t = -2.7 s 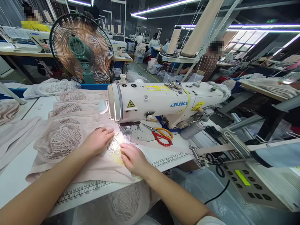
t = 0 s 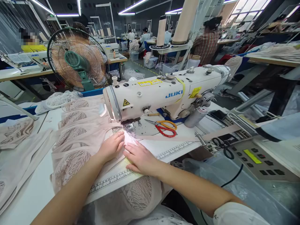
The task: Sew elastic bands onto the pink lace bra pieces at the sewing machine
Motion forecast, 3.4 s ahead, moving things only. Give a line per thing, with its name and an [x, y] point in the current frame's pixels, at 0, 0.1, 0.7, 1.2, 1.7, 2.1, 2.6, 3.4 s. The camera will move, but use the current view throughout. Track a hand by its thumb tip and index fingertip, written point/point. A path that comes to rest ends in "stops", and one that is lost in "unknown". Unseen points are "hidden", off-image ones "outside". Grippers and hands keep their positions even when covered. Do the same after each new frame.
pink lace bra piece: [77, 150] [77, 152] [80, 150] [81, 148] [80, 146] [80, 147] [79, 146] [79, 144]
left hand: [122, 142]/[125, 137] [122, 140]/[125, 136] [123, 137]/[125, 135] [124, 136]/[125, 135] [123, 133]/[123, 132] [126, 146]/[130, 143] [119, 140]/[125, 138] [95, 169]/[95, 164]
right hand: [125, 168]/[123, 154] [128, 167]/[126, 153] [128, 165]/[126, 152] [129, 164]/[127, 151] [129, 163]/[127, 150] [129, 163]/[128, 151] [130, 162]/[128, 152] [155, 224]/[143, 213]

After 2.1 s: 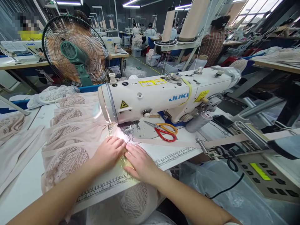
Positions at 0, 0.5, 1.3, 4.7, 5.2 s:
pink lace bra piece: [70, 150] [70, 148] [71, 145] [71, 119] [71, 119]
pink lace bra piece: [124, 205] [124, 205] [124, 205] [81, 166] [83, 166]
left hand: [122, 150]/[127, 146] [115, 142]/[121, 141] [87, 173]/[88, 167] [55, 167]/[54, 162] [41, 189]/[50, 170]
right hand: [124, 168]/[124, 155] [125, 167]/[124, 155] outside [87, 160]/[86, 153] unknown

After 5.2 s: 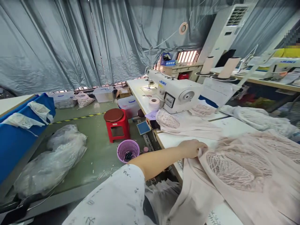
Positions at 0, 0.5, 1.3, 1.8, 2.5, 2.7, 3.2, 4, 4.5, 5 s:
pink lace bra piece: [220, 178] [216, 172] [231, 161] [233, 162] [252, 174] [258, 176] [264, 180] [245, 170] [270, 184] [272, 188]
left hand: [195, 148]/[206, 147] [256, 188]/[278, 203] outside outside outside outside outside outside unknown

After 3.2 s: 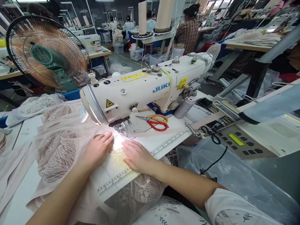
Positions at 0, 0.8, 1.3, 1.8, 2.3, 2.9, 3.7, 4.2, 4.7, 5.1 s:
pink lace bra piece: [61, 172] [55, 178] [66, 179] [62, 184] [42, 176] [30, 183] [36, 176] [35, 172] [37, 167] [41, 160]
left hand: [111, 143]/[114, 138] [104, 139]/[107, 133] unknown
right hand: [124, 160]/[121, 150] [118, 164]/[115, 157] [96, 204]/[100, 201] [126, 148]/[122, 151] [111, 165]/[107, 154] [116, 158]/[112, 154] [122, 155]/[117, 153] [122, 152]/[117, 149] [122, 157]/[116, 148] [122, 157]/[116, 148]

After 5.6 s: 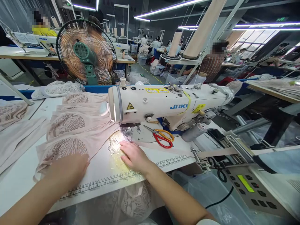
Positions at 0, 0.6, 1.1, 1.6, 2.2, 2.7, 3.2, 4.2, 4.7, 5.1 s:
pink lace bra piece: [68, 139] [66, 137] [65, 141] [67, 137] [65, 138] [66, 131] stops
pink lace bra piece: [124, 203] [124, 203] [122, 220] [120, 222] outside outside [68, 181] [55, 162] [53, 162] [54, 153]
left hand: [86, 160]/[81, 168] [81, 149]/[83, 139] [80, 155]/[82, 150] [82, 155]/[83, 149] [78, 160]/[82, 152] unknown
right hand: [122, 157]/[118, 150] [147, 199]/[142, 190] [150, 198]/[147, 189] [156, 209]/[161, 215] outside outside [125, 166]/[122, 166] [125, 150]/[122, 152] [123, 154]/[123, 155] [128, 154]/[126, 156]

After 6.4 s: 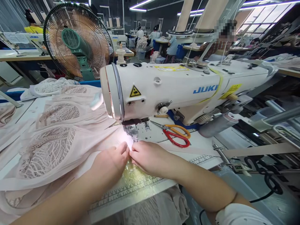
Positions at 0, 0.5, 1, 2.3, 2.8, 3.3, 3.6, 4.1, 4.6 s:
pink lace bra piece: [47, 162] [50, 161] [51, 162] [44, 176] outside [62, 177] [50, 167] [53, 159] [55, 158]
left hand: [120, 156]/[124, 157] [116, 151]/[121, 151] [111, 150]/[122, 146] [47, 176]/[67, 156] unknown
right hand: [133, 161]/[137, 160] [132, 165]/[135, 162] [133, 165]/[135, 163] outside outside [126, 159]/[123, 160] [116, 168]/[113, 162] [117, 171]/[116, 162] [128, 163]/[126, 166]

